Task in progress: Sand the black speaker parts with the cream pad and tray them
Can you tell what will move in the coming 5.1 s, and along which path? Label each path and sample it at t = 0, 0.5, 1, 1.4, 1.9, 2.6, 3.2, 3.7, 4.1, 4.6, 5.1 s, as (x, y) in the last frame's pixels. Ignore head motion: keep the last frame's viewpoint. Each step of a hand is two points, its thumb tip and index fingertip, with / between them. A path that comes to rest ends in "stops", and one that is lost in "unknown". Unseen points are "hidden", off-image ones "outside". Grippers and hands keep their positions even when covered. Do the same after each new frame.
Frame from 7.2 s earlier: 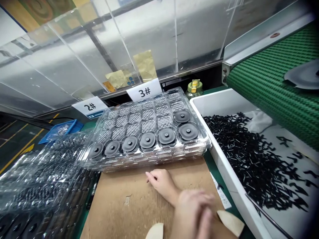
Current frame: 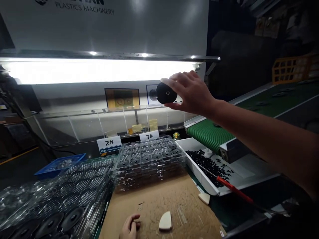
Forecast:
cream wedge-shaped sanding pad: (165, 221) (165, 221) (165, 221) (164, 223) (152, 235) (145, 223) (151, 218) (166, 214) (165, 218) (136, 215) (139, 219)
black speaker part: (167, 92) (163, 126) (159, 237) (139, 223) (134, 219) (144, 214) (149, 216) (153, 217) (145, 219) (146, 216) (148, 212)
right hand: (166, 102)/(163, 83) (163, 137)/(158, 117) (160, 234)/(152, 237) (164, 222)/(160, 210) (153, 225)/(148, 222) (146, 208)/(139, 205) (159, 203)/(150, 209) (165, 205)/(159, 201) (165, 216)/(161, 212) (145, 206)/(140, 197) (143, 206)/(136, 202)

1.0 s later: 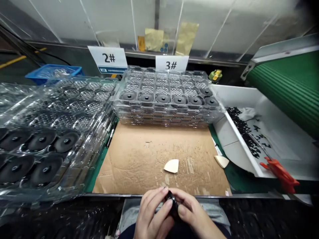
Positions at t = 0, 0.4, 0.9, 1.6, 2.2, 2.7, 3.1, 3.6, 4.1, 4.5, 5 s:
cream wedge-shaped sanding pad: (172, 166) (170, 167) (156, 172) (154, 190) (171, 210) (177, 167) (172, 163) (142, 171) (147, 199) (199, 172) (172, 197)
black speaker part: (171, 203) (145, 167) (139, 160) (153, 175) (161, 183) (169, 191) (153, 176) (157, 178) (161, 182) (166, 185) (166, 181)
left hand: (169, 214)/(171, 204) (145, 172)/(139, 160) (132, 160)/(136, 154) (155, 176)/(154, 161) unknown
right hand: (178, 220)/(160, 194) (172, 172)/(169, 159) (160, 170)/(154, 165) (160, 180)/(148, 172) (199, 215)/(177, 219) (180, 164)/(173, 157) (174, 167)/(170, 160) (159, 173)/(151, 159) (160, 197)/(145, 187) (203, 172)/(199, 159) (182, 198)/(166, 187)

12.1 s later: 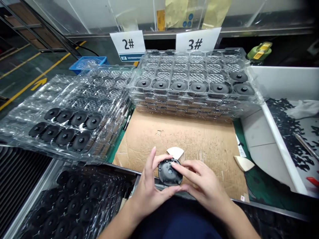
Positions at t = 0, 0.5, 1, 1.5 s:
black speaker part: (170, 172) (170, 194) (173, 202) (172, 182)
left hand: (177, 188)/(153, 149) (179, 219)/(164, 156) (182, 232)/(169, 159) (177, 202)/(160, 158)
right hand: (182, 185)/(175, 165) (178, 203)/(169, 180) (184, 213)/(181, 203) (194, 195)/(190, 187)

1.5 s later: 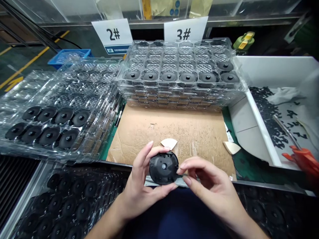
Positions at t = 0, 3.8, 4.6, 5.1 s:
black speaker part: hidden hidden (217, 128) (153, 149)
right hand: (185, 177)/(181, 170) outside unknown

